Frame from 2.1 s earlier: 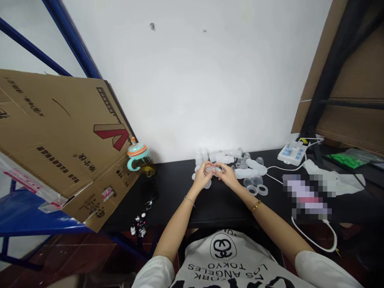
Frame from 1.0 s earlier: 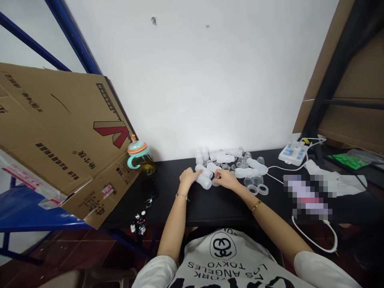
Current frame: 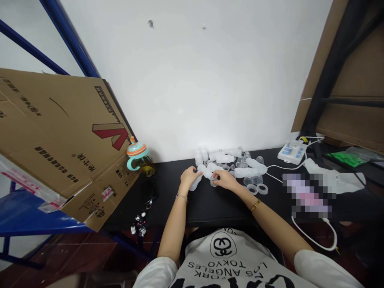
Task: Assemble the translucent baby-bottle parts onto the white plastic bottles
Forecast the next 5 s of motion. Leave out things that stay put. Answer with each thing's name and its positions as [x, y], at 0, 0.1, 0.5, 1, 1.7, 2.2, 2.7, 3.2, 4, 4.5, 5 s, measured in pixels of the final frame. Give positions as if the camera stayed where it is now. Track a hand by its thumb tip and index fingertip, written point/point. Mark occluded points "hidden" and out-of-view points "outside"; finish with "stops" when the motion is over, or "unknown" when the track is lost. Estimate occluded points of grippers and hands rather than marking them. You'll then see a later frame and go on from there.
translucent bottle nipple with collar: [214, 182] [214, 182] [214, 181] [214, 181] [214, 177] [218, 168] stops
white plastic baby bottle: [213, 167] [213, 167] [213, 167] [213, 167] [213, 167] [214, 173] [208, 187] stops
left hand: [202, 172]/[197, 171] [202, 172]/[197, 171] [203, 176]/[207, 167] [203, 176]/[210, 172] [206, 163]/[204, 160] [194, 157]/[197, 158] [198, 158]/[203, 160] [200, 159]/[203, 160] [200, 160]/[200, 158] [204, 163]/[201, 157] [210, 168]/[204, 160]
right hand: [215, 182]/[214, 179] [214, 182]/[213, 179] [215, 181]/[213, 177] [215, 181]/[212, 177] [214, 177]/[213, 174] [216, 167]/[217, 165] [220, 164]/[219, 161] stops

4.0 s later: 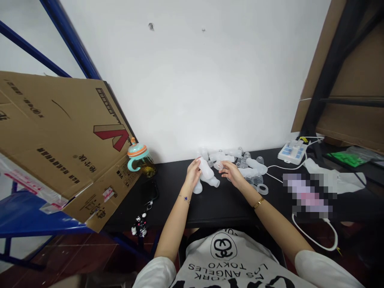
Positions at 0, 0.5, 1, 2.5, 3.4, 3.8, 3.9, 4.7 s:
white plastic baby bottle: [206, 169] [207, 165] [207, 167] [214, 175] [216, 176] stops
left hand: [200, 160]/[200, 158] [204, 163]/[201, 158] [210, 169]/[204, 160] [215, 171]/[212, 162] stops

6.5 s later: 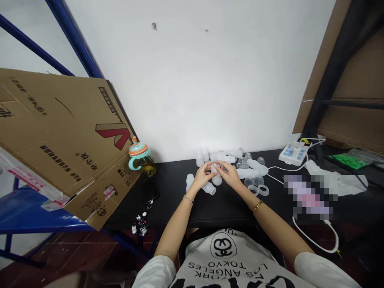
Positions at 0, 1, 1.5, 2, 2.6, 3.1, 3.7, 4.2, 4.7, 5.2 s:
white plastic baby bottle: [217, 178] [216, 177] [215, 177] [214, 172] [211, 167] stops
translucent bottle nipple with collar: [214, 168] [214, 168] [214, 167] [214, 166] [221, 161] [222, 162] [223, 163] [225, 162] stops
right hand: [216, 167]/[214, 163] [217, 166]/[215, 162] [214, 171]/[214, 162] [215, 169]/[215, 161] [219, 163]/[220, 157] [223, 158]/[221, 159] [222, 159]/[222, 162] [224, 159]/[225, 161] stops

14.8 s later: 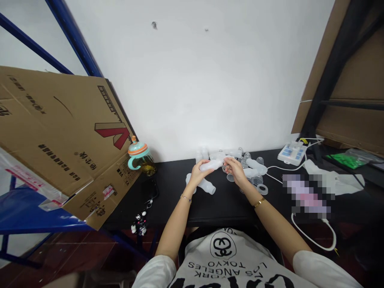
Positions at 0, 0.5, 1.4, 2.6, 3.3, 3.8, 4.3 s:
right hand: [224, 159]/[225, 160] [224, 159]/[225, 161] [224, 159]/[225, 161] [218, 162]/[220, 162] [219, 160]/[221, 164] [218, 161]/[220, 164] [216, 165]/[218, 161]

